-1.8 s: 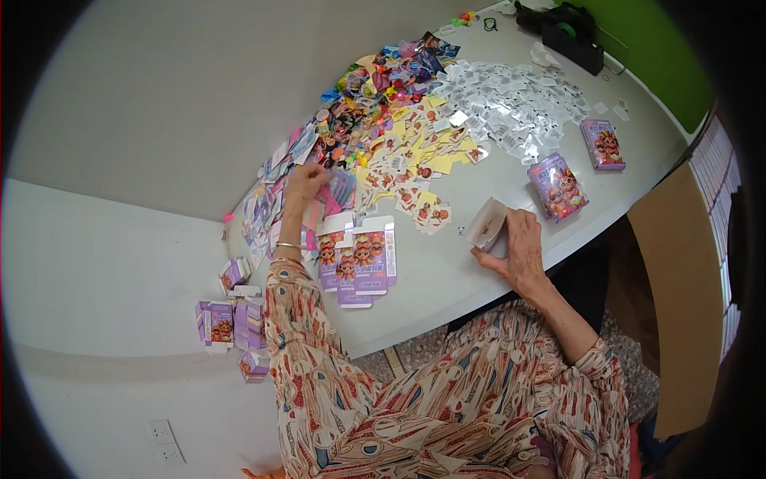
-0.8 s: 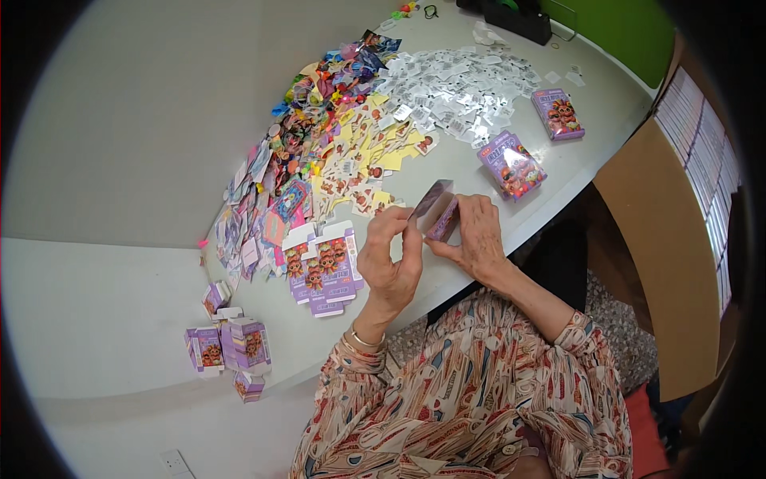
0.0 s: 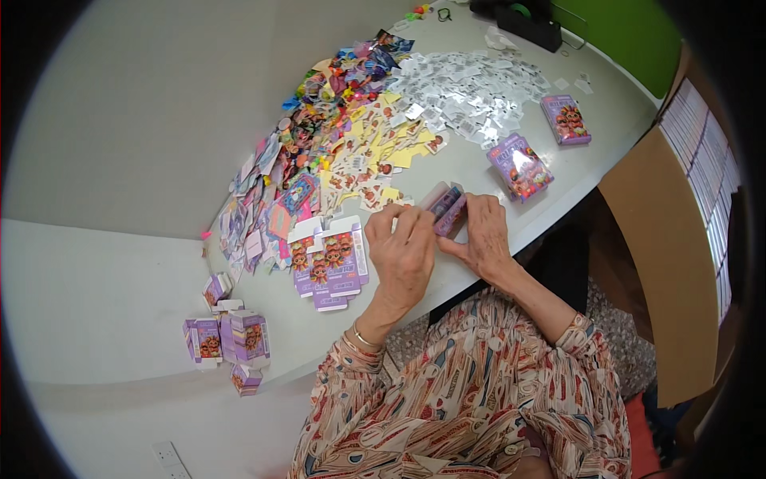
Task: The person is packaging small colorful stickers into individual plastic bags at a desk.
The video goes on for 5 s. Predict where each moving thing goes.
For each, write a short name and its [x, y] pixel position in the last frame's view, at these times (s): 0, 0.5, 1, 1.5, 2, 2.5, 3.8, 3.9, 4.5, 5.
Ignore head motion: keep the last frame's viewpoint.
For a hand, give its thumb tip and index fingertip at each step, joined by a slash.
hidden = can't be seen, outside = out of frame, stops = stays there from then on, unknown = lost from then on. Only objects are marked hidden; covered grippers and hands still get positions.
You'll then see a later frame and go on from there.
small round purple trinket: hidden hidden hidden [354, 123] [353, 119] [383, 132] hidden hidden hidden hidden
left hand: [429, 231]/[430, 215] [349, 146]/[348, 138] [332, 128]/[332, 125] [350, 128]/[349, 124] [354, 119]/[351, 119] [378, 134]/[382, 130] [430, 197]/[430, 190] [435, 198]/[435, 191] [431, 195]/[431, 189] [424, 228]/[421, 204]
right hand: [443, 239]/[464, 196] [446, 239]/[468, 199] [444, 243]/[465, 199] [444, 243]/[466, 196] [443, 244]/[464, 198] [439, 238]/[460, 196] [437, 236]/[458, 194] [437, 236]/[458, 194] [434, 239]/[454, 193] [435, 238]/[455, 173]

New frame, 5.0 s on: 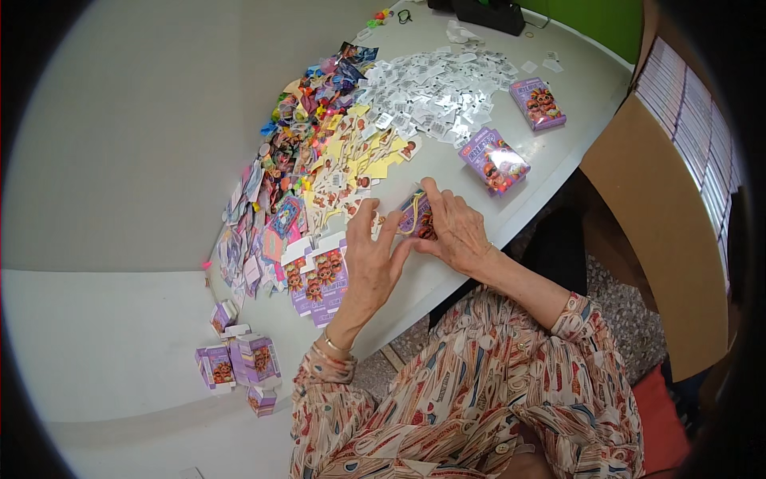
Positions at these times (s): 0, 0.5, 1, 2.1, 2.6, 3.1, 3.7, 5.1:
purple doll-print box: [418, 217] [417, 224] [414, 222] [433, 235] [437, 234] [489, 149] [497, 154] [497, 154]
purple doll-print box: [333, 271] [333, 271] [333, 271] [333, 271] [333, 271] [333, 271] [333, 271] [426, 228]
left hand: [404, 237]/[397, 214] [408, 202]/[406, 194] [386, 220]/[385, 206] [414, 230]/[415, 211] [422, 240]/[419, 211] [411, 238]/[400, 212] [302, 240]/[285, 224] [401, 235]/[387, 209]
right hand: [419, 244]/[428, 177] [419, 245]/[422, 188] [425, 248]/[423, 194] [432, 255]/[435, 204] [431, 253]/[441, 199] [486, 172]/[502, 132] [436, 270]/[432, 222] [421, 258]/[437, 213]

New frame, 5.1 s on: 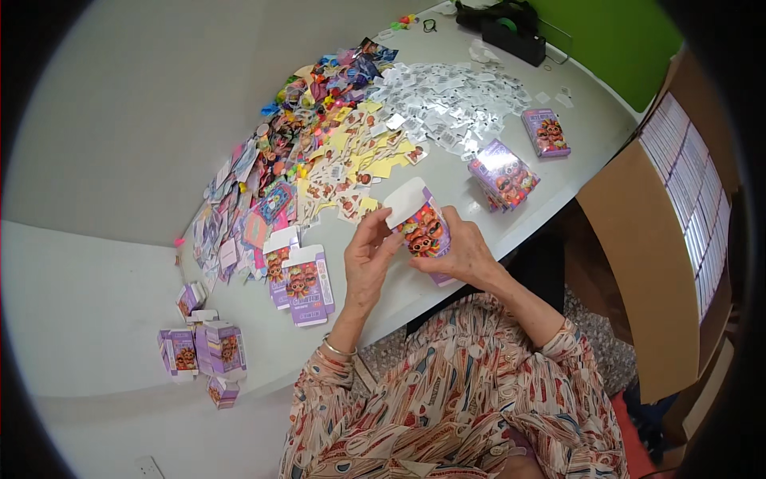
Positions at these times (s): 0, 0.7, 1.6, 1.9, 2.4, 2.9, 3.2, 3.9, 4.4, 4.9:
purple doll-print box: [425, 232] [440, 258] [439, 258] [445, 262] [452, 248] [443, 230] [427, 230] [433, 232] [446, 228] [445, 227]
cartoon doll sticker: hidden hidden hidden hidden [351, 210] [349, 211] [378, 216] hidden hidden hidden
left hand: [399, 236]/[388, 209] [423, 272]/[425, 223] [410, 237]/[413, 225] [415, 249]/[418, 232] [416, 240]/[422, 233] [356, 216]/[346, 212] [376, 214]/[376, 211] [396, 214]/[399, 200] [378, 142]/[376, 141] [430, 113]/[423, 108]
right hand: [415, 263]/[435, 221] [435, 282]/[425, 251] [432, 278]/[433, 253] [431, 276]/[436, 252] [439, 278]/[448, 215] [441, 255]/[458, 198] [437, 257]/[442, 198] [435, 258]/[444, 201] [437, 252]/[459, 201] [433, 255]/[458, 201]

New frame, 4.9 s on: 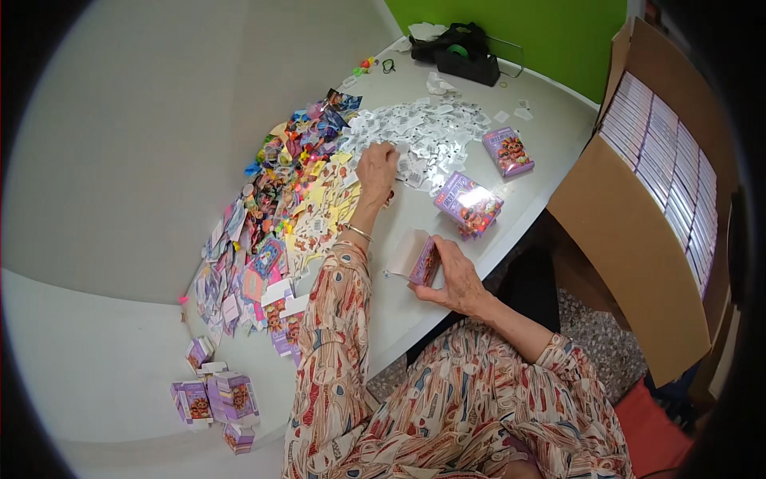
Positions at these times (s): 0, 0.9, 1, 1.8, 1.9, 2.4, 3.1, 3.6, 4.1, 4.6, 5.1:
blue illustrated card: [267, 256] [267, 256] [267, 256] hidden hidden hidden [268, 257] [284, 236] [381, 251] [395, 249] [403, 248]
ring trinket with orange charm: hidden hidden hidden [302, 188] [295, 194] [305, 195] [325, 275] [325, 275] hidden hidden hidden
left hand: [399, 155]/[392, 150] [394, 255]/[395, 250] [393, 258]/[395, 253] [305, 195]/[294, 203] [297, 197]/[287, 205] [293, 191]/[302, 189] [275, 261]/[259, 255] [272, 244]/[269, 242] [370, 248]/[374, 240] [397, 238]/[395, 227] [347, 264]/[346, 248]

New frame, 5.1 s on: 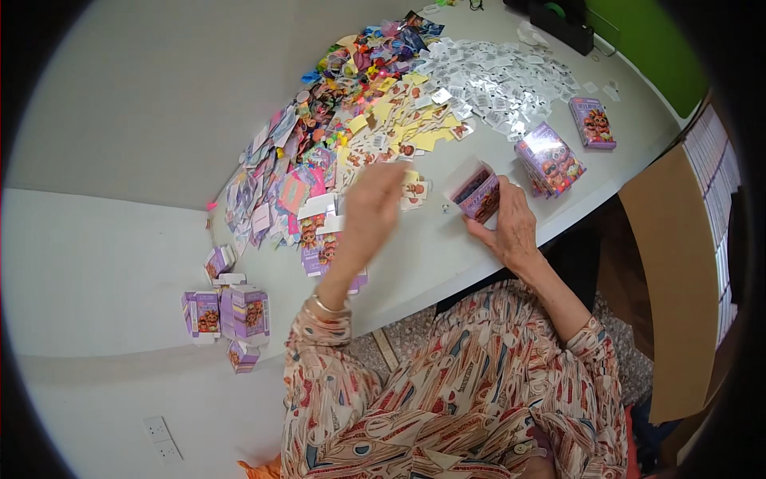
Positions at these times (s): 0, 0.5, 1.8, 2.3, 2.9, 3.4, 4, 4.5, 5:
purple doll-print box: [551, 158] [551, 158] [551, 158] [551, 158] [551, 158] [551, 158] [551, 158] [537, 151] [586, 102]
purple doll-print box: [479, 195] [476, 194] [470, 204] [476, 207] [476, 214] [484, 225] [584, 105] [596, 116] hidden
left hand: [405, 188]/[407, 170] [368, 200]/[361, 189] [439, 204]/[435, 183] [462, 217]/[464, 184] [458, 206]/[461, 189] [461, 235]/[470, 206] [466, 226]/[464, 199] [483, 231]/[482, 205] [473, 241]/[471, 217]
right hand: [471, 220]/[498, 173] [468, 220]/[497, 172] [461, 234]/[493, 173] [464, 234]/[485, 175] [470, 238]/[487, 184] [467, 243]/[492, 191] [574, 117]/[600, 97] [529, 185]/[555, 140] [580, 119]/[601, 91]

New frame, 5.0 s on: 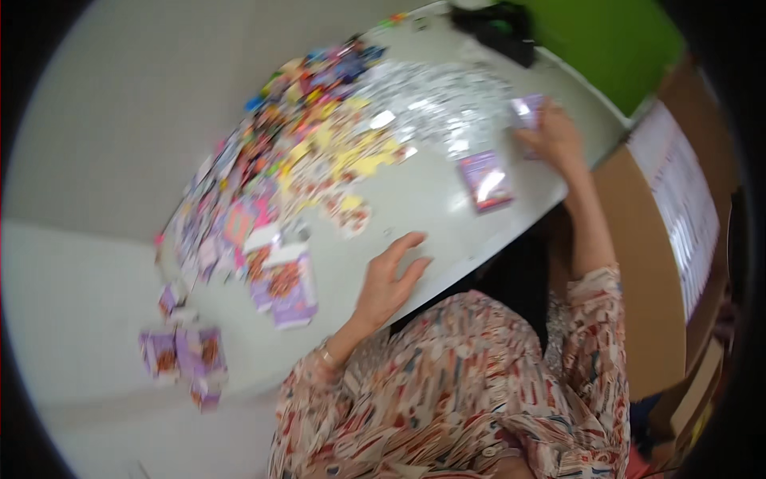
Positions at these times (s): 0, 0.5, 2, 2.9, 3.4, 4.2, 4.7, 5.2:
purple doll-print box: [530, 116] [546, 118] stops
purple doll-print box: [290, 286] [293, 285] [414, 249] [423, 258] [425, 259] [426, 265] [426, 265] [446, 228]
left hand: [422, 261]/[419, 237] [304, 286]/[279, 253] [400, 248]/[402, 225] [406, 277]/[403, 230] [394, 240]/[396, 225] [395, 252]/[400, 233] [400, 248]/[403, 227] [386, 227]/[381, 214]
right hand: [524, 133]/[545, 103] [474, 180]/[507, 123] [399, 272]/[415, 225] [421, 250]/[415, 247] [420, 246]/[417, 242] [421, 245]/[415, 240] [421, 243]/[415, 237] [428, 263]/[444, 206]

